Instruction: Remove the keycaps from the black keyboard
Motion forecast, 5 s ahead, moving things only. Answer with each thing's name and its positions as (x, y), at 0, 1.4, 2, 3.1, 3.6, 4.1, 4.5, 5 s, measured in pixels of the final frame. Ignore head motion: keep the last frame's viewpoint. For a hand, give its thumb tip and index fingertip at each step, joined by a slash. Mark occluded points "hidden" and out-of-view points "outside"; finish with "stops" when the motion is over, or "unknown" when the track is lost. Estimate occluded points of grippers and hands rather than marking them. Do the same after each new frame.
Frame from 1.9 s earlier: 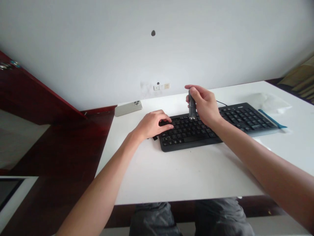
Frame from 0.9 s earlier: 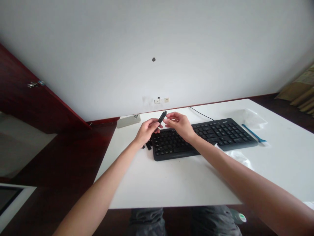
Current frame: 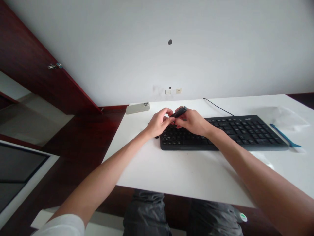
dark gray keycap puller: (179, 113) (173, 111) (172, 112) (157, 116) (159, 116) (163, 121) (160, 117) (167, 122)
left hand: (176, 118)/(173, 117) (173, 117)/(173, 114) (175, 114)/(174, 117) (153, 102)/(154, 113) (153, 97)/(157, 114) (165, 103)/(163, 120) (160, 101)/(159, 118) (167, 106)/(169, 116)
right hand: (173, 120)/(175, 122) (178, 111)/(180, 91) (174, 111)/(176, 105) (175, 114)/(172, 108) (175, 112)/(171, 110) (179, 107)/(177, 119) (178, 109)/(177, 123) (176, 111)/(174, 113)

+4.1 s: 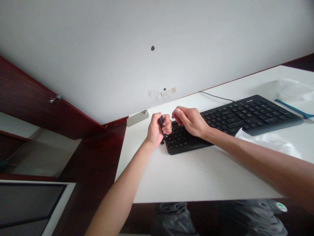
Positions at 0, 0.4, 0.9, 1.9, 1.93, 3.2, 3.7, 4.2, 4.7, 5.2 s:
dark gray keycap puller: (163, 127) (159, 123) (167, 126) (170, 118) (170, 118) (170, 119) (169, 112) (168, 111) (174, 112) (190, 105)
left hand: (161, 108)/(163, 125) (156, 108)/(158, 125) (164, 111)/(168, 120) (174, 120)/(175, 116) (174, 120)/(175, 117) (173, 121)/(174, 118) (166, 117)/(165, 112) (166, 113)/(161, 111) (175, 121)/(169, 119) (167, 118)/(169, 117)
right hand: (175, 109)/(176, 121) (174, 111)/(178, 125) (173, 114)/(172, 115) (177, 119)/(175, 115) (178, 120)/(175, 116) (177, 119)/(174, 117) (178, 111)/(176, 107) (178, 113)/(177, 110) (179, 102)/(179, 103) (183, 108)/(182, 109)

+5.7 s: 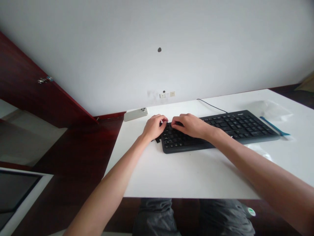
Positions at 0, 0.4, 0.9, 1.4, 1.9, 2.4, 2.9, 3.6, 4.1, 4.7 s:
dark gray keycap puller: (179, 123) (180, 125) (179, 125) (180, 125) (178, 126) (181, 125) (187, 117) (185, 119) (182, 122) (182, 121)
left hand: (165, 122)/(168, 123) (166, 124)/(169, 124) (166, 124)/(169, 125) (166, 124)/(169, 125) (166, 123)/(169, 125) (167, 127)/(172, 127) (172, 129)/(173, 129) (169, 128)/(171, 129) (166, 128)/(168, 127) (166, 128)/(168, 127)
right hand: (173, 126)/(174, 127) (173, 127)/(174, 129) (173, 128)/(170, 127) (175, 128)/(173, 128) (175, 127)/(176, 129) (178, 125)/(180, 127) (182, 118)/(181, 118) (182, 121)/(178, 119) (179, 123)/(176, 124) (178, 123)/(176, 123)

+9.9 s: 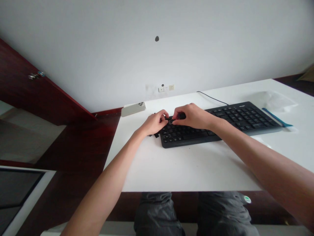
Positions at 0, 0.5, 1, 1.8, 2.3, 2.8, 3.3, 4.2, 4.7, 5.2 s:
dark gray keycap puller: (181, 116) (181, 126) (180, 130) (184, 129) (181, 123) (177, 117) (173, 120) (171, 120) (168, 119) (167, 119)
left hand: (166, 122)/(168, 120) (166, 122)/(168, 122) (167, 122)/(168, 122) (166, 123)/(168, 125) (167, 123)/(170, 124) (174, 134)/(167, 133) (173, 134)/(170, 134) (171, 133)/(167, 135) (174, 134)/(172, 136) (177, 136)/(178, 137)
right hand: (175, 122)/(175, 121) (177, 134)/(176, 134) (179, 133)/(174, 133) (181, 132)/(179, 136) (179, 129)/(178, 135) (176, 126)/(174, 131) (178, 125)/(172, 110) (173, 126)/(167, 120) (175, 125)/(169, 123) (175, 125)/(169, 123)

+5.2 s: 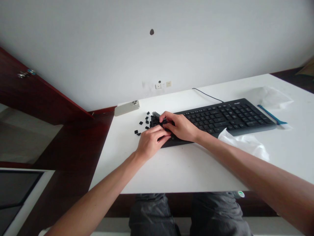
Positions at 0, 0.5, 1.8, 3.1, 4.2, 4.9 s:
left hand: (169, 137)/(171, 137) (168, 135)/(171, 136) (168, 136)/(169, 136) (167, 136)/(162, 134) (167, 133)/(167, 132) (167, 132)/(167, 131)

